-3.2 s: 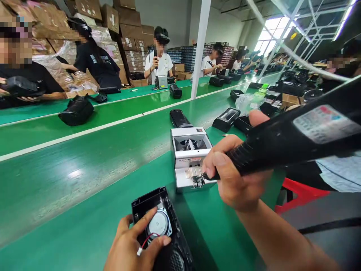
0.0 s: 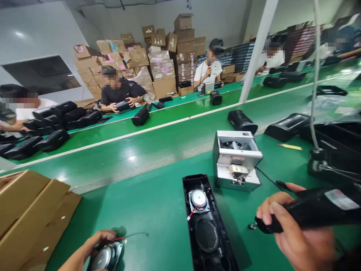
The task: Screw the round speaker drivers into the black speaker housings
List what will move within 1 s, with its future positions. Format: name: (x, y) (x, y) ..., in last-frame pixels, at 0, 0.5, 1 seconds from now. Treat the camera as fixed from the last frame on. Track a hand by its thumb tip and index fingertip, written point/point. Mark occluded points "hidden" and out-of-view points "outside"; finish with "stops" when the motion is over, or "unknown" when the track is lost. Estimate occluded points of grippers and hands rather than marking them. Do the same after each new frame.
black electric screwdriver: (313, 209) (322, 212) (331, 213)
round silver speaker driver: (105, 257) (158, 245) (215, 231)
right hand: (270, 201)/(286, 185) (270, 205)/(283, 192) (271, 206)/(286, 194)

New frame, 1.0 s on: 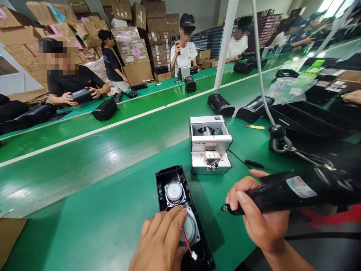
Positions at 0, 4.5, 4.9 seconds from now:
black electric screwdriver: (288, 190) (250, 104) (246, 173)
black speaker housing: (182, 218) (182, 195) (185, 196)
round silver speaker driver: (188, 227) (186, 198) (186, 200)
left hand: (169, 241)/(187, 214) (180, 226)/(182, 194) (184, 230)/(184, 194)
right hand: (239, 191)/(252, 177) (209, 136)/(225, 112) (216, 177)/(235, 145)

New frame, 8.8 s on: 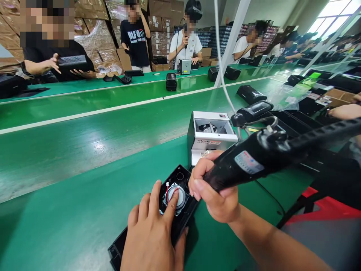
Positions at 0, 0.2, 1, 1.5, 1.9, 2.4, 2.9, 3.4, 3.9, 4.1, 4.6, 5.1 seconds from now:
black electric screwdriver: (240, 163) (230, 169) (286, 127) (305, 180) (268, 178) (250, 172) (249, 188) (243, 188) (347, 118) (275, 115) (261, 140) (226, 145)
black speaker housing: (158, 222) (157, 220) (174, 217) (182, 216) (185, 217) (185, 220) (184, 219) (185, 219) (181, 208) (179, 204) (180, 208) (180, 208)
round silver speaker driver: (175, 197) (174, 197) (175, 194) (175, 193) (176, 194) (175, 194) (174, 193) (176, 194) (174, 185) (173, 181) stops
right hand: (194, 182)/(207, 160) (187, 186)/(201, 165) (228, 138)/(252, 112) (236, 178)/(275, 139) (205, 183)/(229, 153) (198, 186)/(214, 163) (193, 196)/(206, 172) (190, 196)/(203, 176) (242, 137)/(277, 109) (222, 141)/(243, 118) (206, 165)/(229, 131) (191, 170)/(199, 151)

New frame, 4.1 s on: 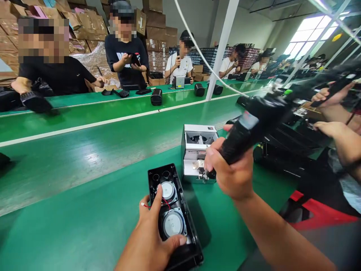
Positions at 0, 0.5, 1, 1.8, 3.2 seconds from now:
black electric screwdriver: (244, 132) (231, 152) (209, 156) (225, 161) (251, 207)
left hand: (176, 233)/(156, 188) (174, 242)/(157, 189) (175, 239)/(157, 190) (167, 236)/(153, 192) (173, 221)/(157, 184)
right hand: (207, 153)/(221, 133) (192, 174)/(209, 144) (180, 179)/(187, 162) (188, 174)/(194, 158) (209, 208)/(228, 177)

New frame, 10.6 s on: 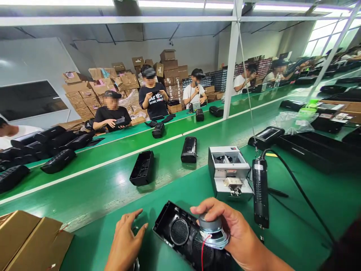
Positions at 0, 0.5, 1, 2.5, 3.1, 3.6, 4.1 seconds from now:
black electric screwdriver: (260, 192) (260, 192) (260, 192) (260, 192) (260, 192) (269, 187) (259, 150)
black speaker housing: (189, 237) (189, 237) (200, 248) (203, 252) (196, 247) (203, 235) (209, 224)
round silver speaker driver: (213, 230) (197, 264) hidden (192, 242) (191, 243) (199, 231) (205, 219)
right hand: (205, 235)/(207, 224) outside (214, 240)/(200, 214) outside/(208, 235) (256, 215)/(272, 196) (261, 192)/(260, 196) (234, 162)/(244, 157)

